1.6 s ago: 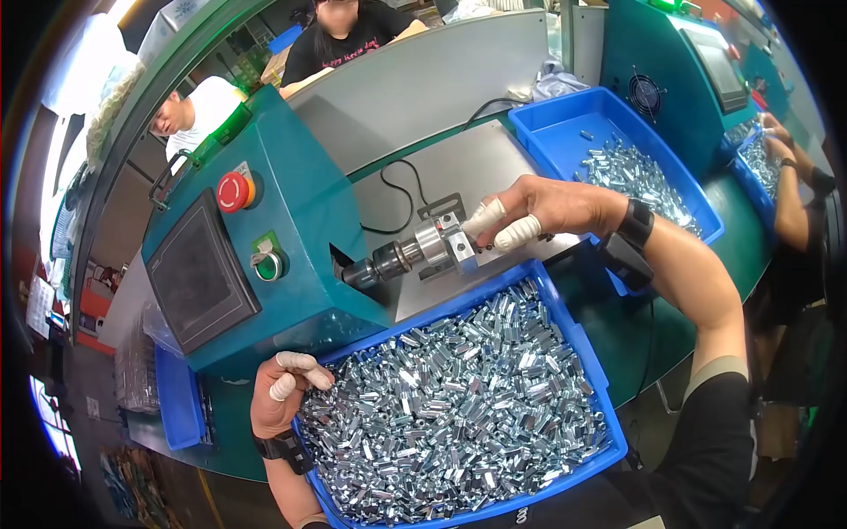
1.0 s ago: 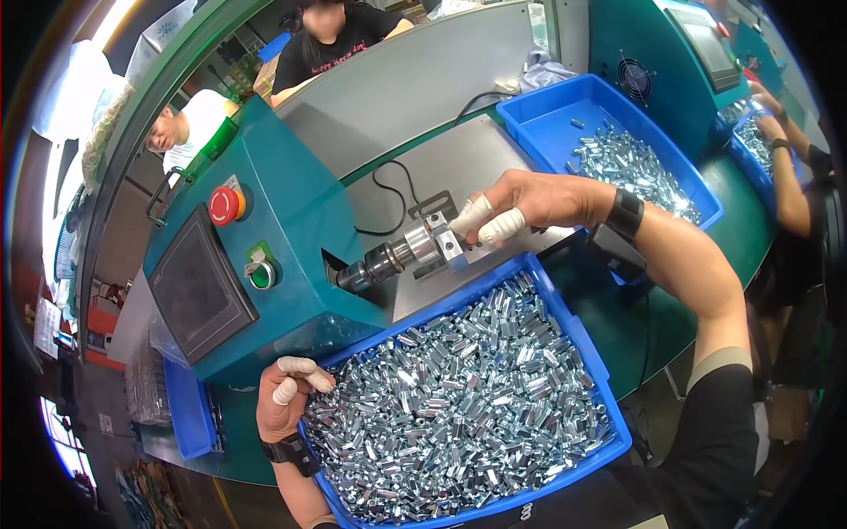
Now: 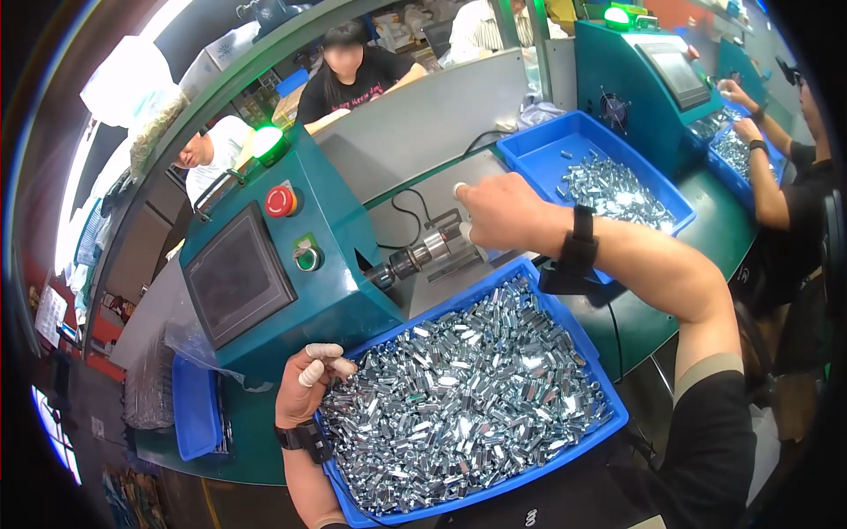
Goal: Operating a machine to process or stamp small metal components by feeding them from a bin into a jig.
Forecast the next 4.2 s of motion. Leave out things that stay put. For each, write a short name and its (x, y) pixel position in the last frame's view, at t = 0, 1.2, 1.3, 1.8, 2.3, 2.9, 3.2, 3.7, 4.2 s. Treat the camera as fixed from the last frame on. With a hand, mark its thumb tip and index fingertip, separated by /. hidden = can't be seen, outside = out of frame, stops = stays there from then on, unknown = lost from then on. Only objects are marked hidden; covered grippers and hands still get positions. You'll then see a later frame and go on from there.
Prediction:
small silver metal sleeve: hidden (483, 316) (478, 306) (475, 205) (469, 219) stops
right hand: (472, 224)/(471, 198) (490, 320)/(483, 304) (491, 315)/(484, 295) (483, 208)/(476, 197) (477, 223)/(481, 219) (489, 221)/(482, 218) (490, 220)/(479, 216) (500, 225)/(481, 213) (504, 248)/(488, 225)

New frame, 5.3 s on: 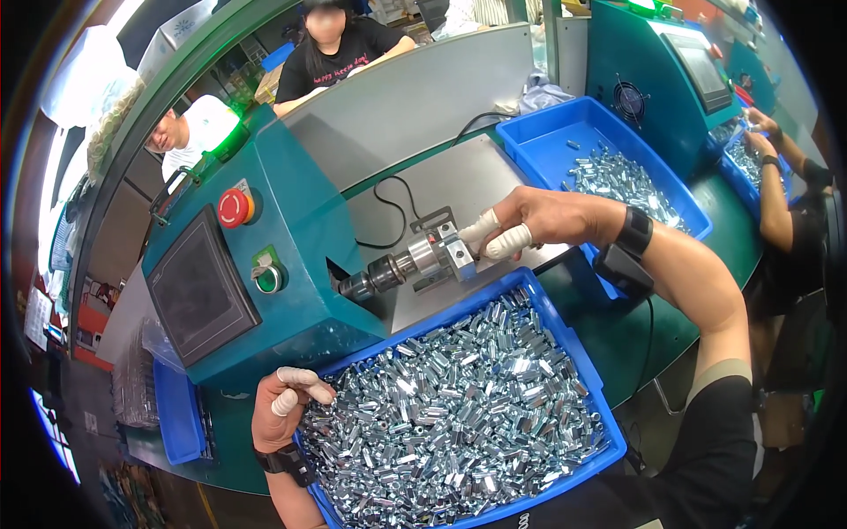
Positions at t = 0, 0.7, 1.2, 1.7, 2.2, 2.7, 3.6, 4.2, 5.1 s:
sliding metal jig block: (457, 253) (450, 251) (452, 253) (481, 243) stops
small silver metal sleeve: (439, 234) (432, 236) (433, 236) (466, 217) hidden hidden hidden hidden hidden
small silver metal sleeve: hidden hidden hidden hidden hidden hidden (480, 322) (478, 217) (467, 219)
right hand: (490, 258)/(470, 247) (484, 253)/(460, 249) (484, 251)/(460, 247) (479, 217)/(487, 212) (499, 199)/(503, 172) (500, 325)/(493, 315) (494, 331)/(494, 323) (491, 218)/(489, 213) (491, 230)/(485, 215)

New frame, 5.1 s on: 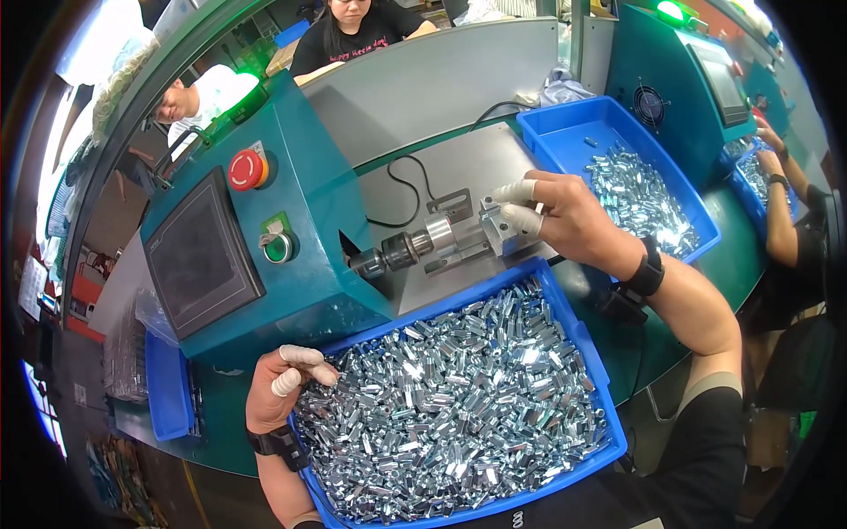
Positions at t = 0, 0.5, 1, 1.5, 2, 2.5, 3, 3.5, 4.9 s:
sliding metal jig block: (499, 229) (500, 225) (499, 229) (510, 226) (496, 227) (480, 234) (470, 236) (466, 237) (501, 230)
small silver metal sleeve: (486, 202) (486, 202) (483, 210) (494, 210) (481, 206) (464, 213) (453, 216) (449, 217) hidden
left hand: (293, 377)/(316, 357) (292, 377)/(316, 358) (298, 372)/(322, 354) (313, 364)/(335, 350) (291, 373)/(315, 357) (287, 375)/(309, 356) (284, 374)/(306, 354) (282, 371)/(302, 352) (288, 365)/(312, 346)
right hand: (510, 216)/(504, 200) (517, 226)/(507, 205) (519, 226)/(504, 216) (539, 221)/(524, 217) (528, 241)/(504, 218) (508, 245)/(487, 228) (496, 250)/(476, 233) (494, 244)/(472, 237) (483, 213)/(490, 179)

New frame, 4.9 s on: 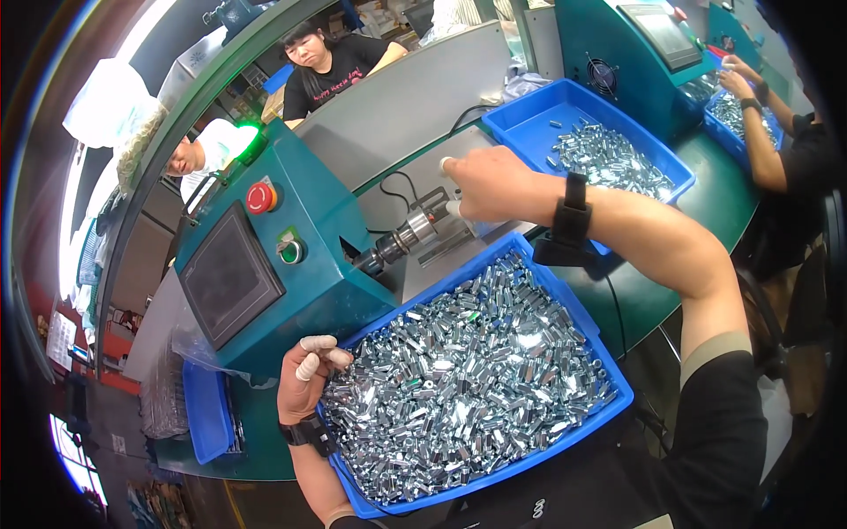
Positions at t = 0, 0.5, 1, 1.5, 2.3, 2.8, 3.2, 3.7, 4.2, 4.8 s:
sliding metal jig block: (476, 220) (476, 220) (476, 220) (476, 220) (476, 220) (476, 220) (468, 215) (452, 225) (442, 226) (440, 224)
small silver metal sleeve: hidden hidden (482, 281) (460, 193) (456, 197) (457, 194) (452, 198) (435, 211) (426, 214) (425, 213)
right hand: (457, 205)/(459, 176) (555, 144)/(543, 120) (509, 271)/(501, 272) (473, 195)/(471, 187) (468, 197)/(471, 192) (483, 214)/(469, 193) (480, 222)/(470, 204) (472, 228)/(459, 214) (471, 226)/(451, 221) (469, 230)/(452, 227)

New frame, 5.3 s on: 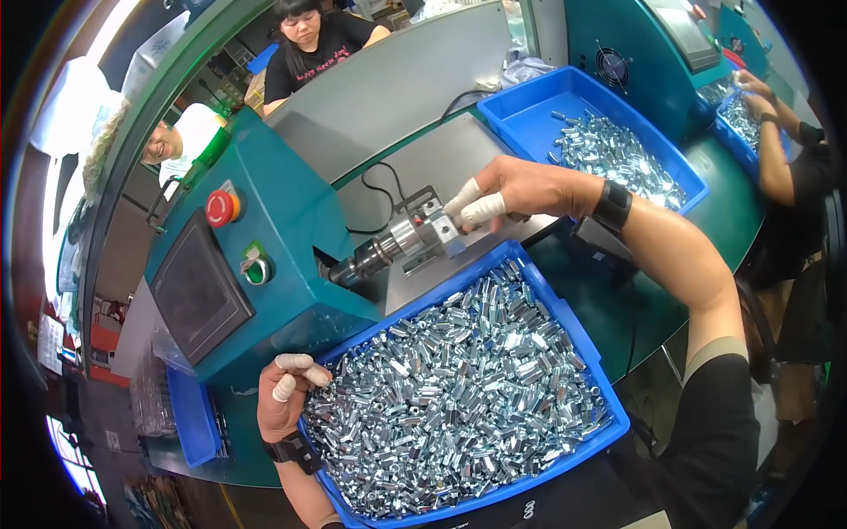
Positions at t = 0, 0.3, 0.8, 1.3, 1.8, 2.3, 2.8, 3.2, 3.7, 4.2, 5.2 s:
sliding metal jig block: (443, 230) (463, 222) (463, 222) (463, 222) (463, 222) (463, 222) (463, 222) (463, 222) (461, 222) (452, 226) (429, 229)
small silver metal sleeve: hidden hidden hidden hidden (465, 246) (453, 196) (450, 198) (447, 199) (446, 201) (437, 207) (412, 217)
right hand: (465, 218)/(458, 216) (447, 193)/(458, 166) (520, 148)/(509, 118) (498, 316)/(479, 307) (483, 261)/(469, 256) (464, 200)/(461, 190) (470, 205)/(463, 188) (476, 224)/(456, 197) (478, 231)/(471, 206) (473, 237)/(460, 209) (464, 226)/(446, 226)

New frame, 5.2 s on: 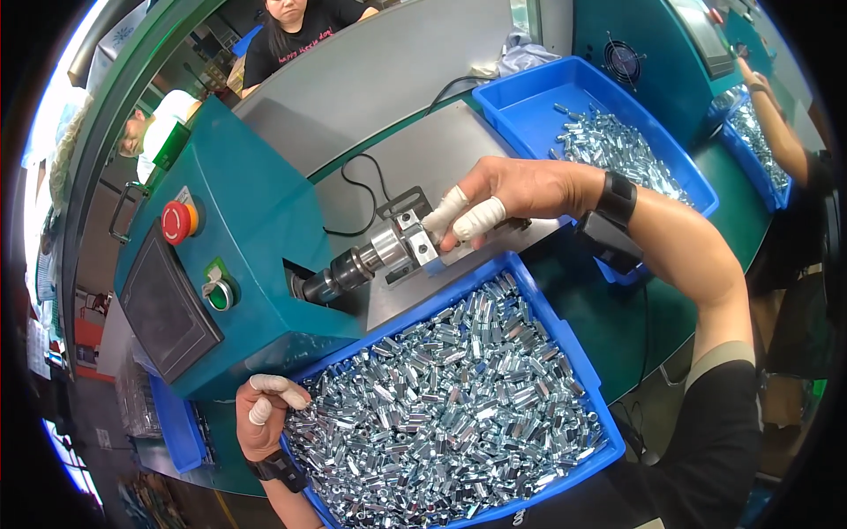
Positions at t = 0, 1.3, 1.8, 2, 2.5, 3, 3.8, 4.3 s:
sliding metal jig block: (418, 242) (456, 240) stops
small silver metal sleeve: (398, 225) hidden (569, 122) hidden hidden hidden hidden hidden
left hand: (264, 407)/(285, 383) (270, 401)/(289, 375) (270, 393)/(294, 365) (266, 395)/(288, 369) (281, 392)/(302, 369) stops
right hand: (458, 239)/(437, 234) (440, 211)/(442, 172) (588, 124)/(581, 90) (531, 251)/(507, 233) (503, 320)/(482, 316) (505, 310)/(493, 307) (498, 314)/(498, 309) (497, 303)/(507, 297)

